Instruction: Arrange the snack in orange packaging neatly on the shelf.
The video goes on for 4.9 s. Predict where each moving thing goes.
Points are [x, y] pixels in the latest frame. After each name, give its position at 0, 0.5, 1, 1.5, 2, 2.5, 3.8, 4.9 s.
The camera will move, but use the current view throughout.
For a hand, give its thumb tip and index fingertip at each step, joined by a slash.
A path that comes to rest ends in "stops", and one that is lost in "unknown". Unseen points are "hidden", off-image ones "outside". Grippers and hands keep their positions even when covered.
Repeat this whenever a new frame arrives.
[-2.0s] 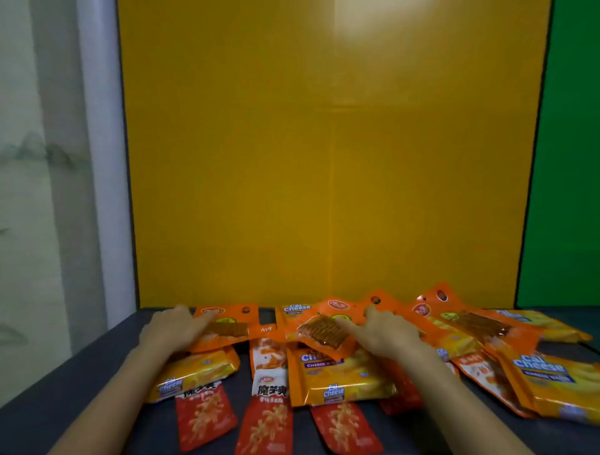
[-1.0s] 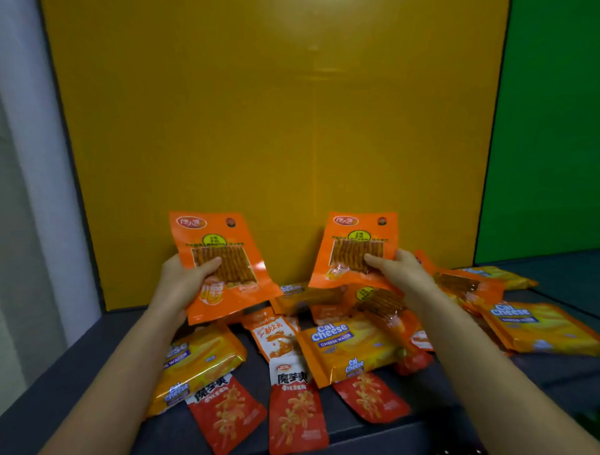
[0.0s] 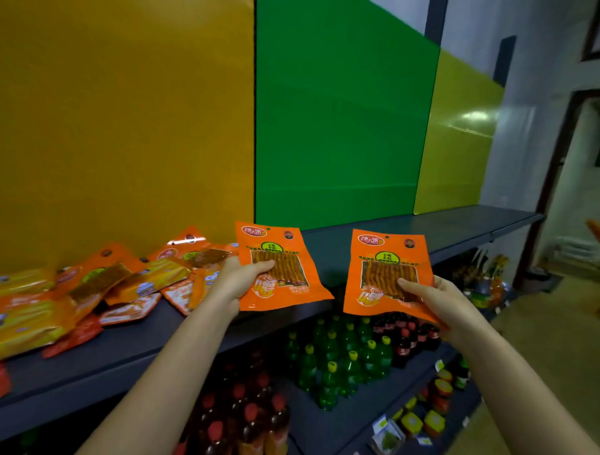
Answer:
orange spicy strip snack pouch: [278, 268] [321, 249] [305, 243] [295, 246] [299, 239] stops
orange spicy strip snack pouch: [388, 276] [404, 251] [366, 239] [347, 248] [336, 255] stops
orange spicy strip snack pouch: [97, 281] [97, 281] [97, 281] [97, 281] [97, 281] [97, 281] [110, 276] [213, 213]
orange spicy strip snack pouch: [195, 253] [195, 253] [195, 253] [195, 253] [195, 253] [195, 253] [207, 251] [300, 213]
left hand: [275, 260]/[271, 255] [322, 246]/[320, 245] [310, 238]/[310, 239] [305, 238]/[290, 243] [291, 232]/[282, 235] [238, 249]/[225, 250] [135, 266]/[65, 276] [200, 214]/[202, 207]
right hand: [396, 279]/[394, 276] [409, 254]/[407, 252] [370, 239]/[368, 238] [352, 243]/[349, 240] [346, 248]/[347, 246] [324, 229]/[320, 224] [210, 260]/[226, 242] [308, 211]/[311, 208]

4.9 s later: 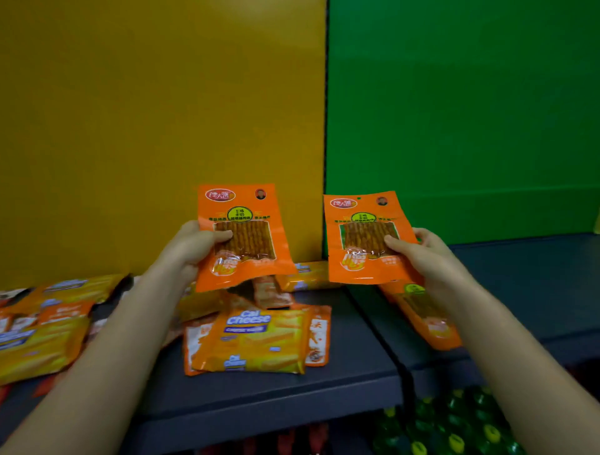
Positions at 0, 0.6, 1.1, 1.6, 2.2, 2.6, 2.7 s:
orange spicy strip snack pouch: [242, 237] [472, 266] [501, 254] [483, 259] [500, 246] stops
orange spicy strip snack pouch: [368, 239] outside outside [564, 267] [540, 281] [547, 290] [547, 290]
left hand: [233, 236]/[234, 227] [455, 264]/[446, 258] [489, 254]/[476, 249] [471, 257]/[453, 256] [454, 250]/[438, 250] [458, 266]/[438, 262] [459, 276]/[438, 269]
right hand: [382, 236]/[389, 230] outside outside [573, 263]/[569, 255] [552, 277]/[542, 269] [562, 281]/[561, 280] [566, 275]/[563, 271]

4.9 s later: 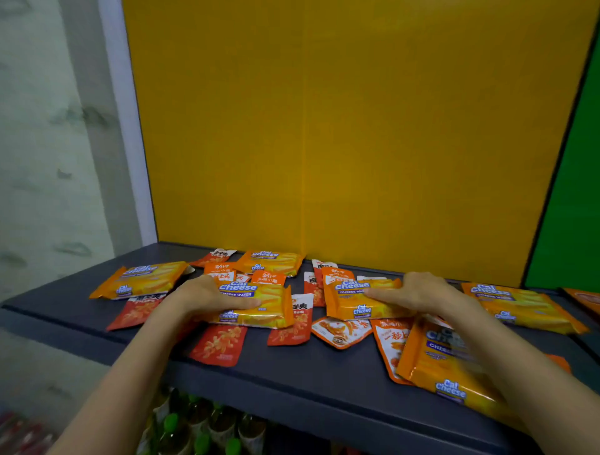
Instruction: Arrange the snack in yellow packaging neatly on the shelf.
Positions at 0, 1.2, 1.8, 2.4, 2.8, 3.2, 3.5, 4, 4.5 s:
yellow Cal Cheese wafer pack: [248, 304] [436, 290] outside outside outside outside outside outside outside
yellow Cal Cheese wafer pack: [366, 298] outside hidden hidden hidden outside outside outside outside
left hand: [266, 303]/[227, 297] [411, 274]/[416, 272] outside outside outside outside outside outside outside
right hand: [363, 289]/[402, 305] outside unknown

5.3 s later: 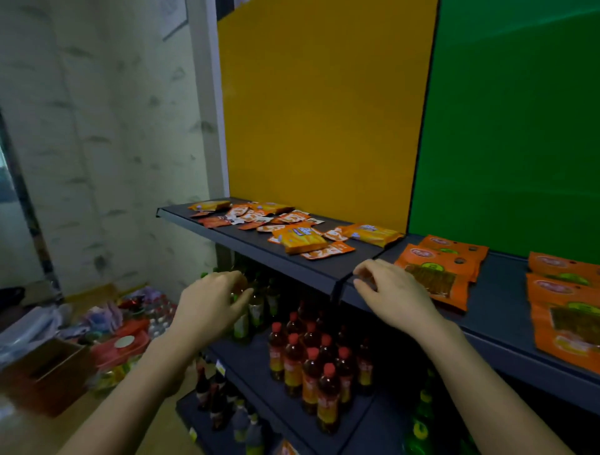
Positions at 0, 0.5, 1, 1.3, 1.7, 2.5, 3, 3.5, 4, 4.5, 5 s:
yellow Cal Cheese wafer pack: [300, 238] [300, 238] [301, 240] [300, 241] [292, 226] [331, 203] [472, 288] outside outside outside outside
yellow Cal Cheese wafer pack: [372, 235] [372, 235] [374, 237] [378, 238] [379, 237] [425, 236] outside outside outside outside outside
left hand: [257, 278]/[251, 276] [266, 244]/[260, 236] [306, 233]/[296, 226] [308, 234]/[299, 230] [299, 221]/[300, 216] [338, 198]/[337, 199] [474, 276]/[474, 275] outside outside outside outside
right hand: [354, 271]/[352, 263] [344, 241]/[346, 239] [369, 221]/[393, 221] [359, 226]/[397, 228] [359, 227]/[405, 225] [417, 230]/[450, 234] outside outside outside outside unknown

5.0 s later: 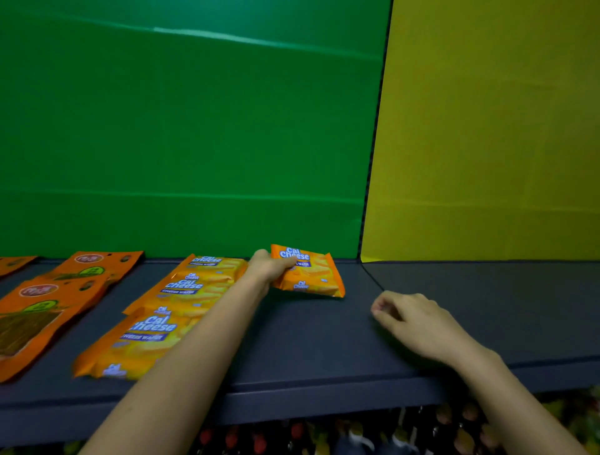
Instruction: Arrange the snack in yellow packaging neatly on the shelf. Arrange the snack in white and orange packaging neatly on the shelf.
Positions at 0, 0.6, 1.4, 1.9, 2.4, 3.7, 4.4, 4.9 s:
left hand: [297, 258]/[283, 261] [294, 258]/[271, 261] outside unknown
right hand: [371, 304]/[368, 306] [383, 295]/[381, 299] [107, 301]/[105, 298] unknown

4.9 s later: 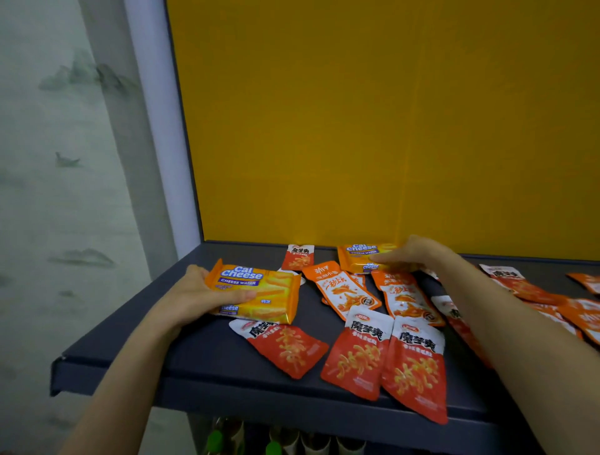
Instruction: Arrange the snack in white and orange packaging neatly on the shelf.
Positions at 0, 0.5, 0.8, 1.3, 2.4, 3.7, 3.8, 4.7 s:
yellow Cal Cheese wafer pack: [253, 292] [224, 259] [270, 246] [501, 317] hidden hidden hidden outside
yellow Cal Cheese wafer pack: [369, 258] [379, 235] [448, 228] outside hidden hidden hidden outside
left hand: [259, 293]/[225, 281] [214, 261]/[203, 250] [252, 248]/[244, 233] [484, 314]/[464, 282] unknown
right hand: [371, 258]/[398, 257] [377, 238]/[404, 227] [451, 234]/[477, 229] outside unknown

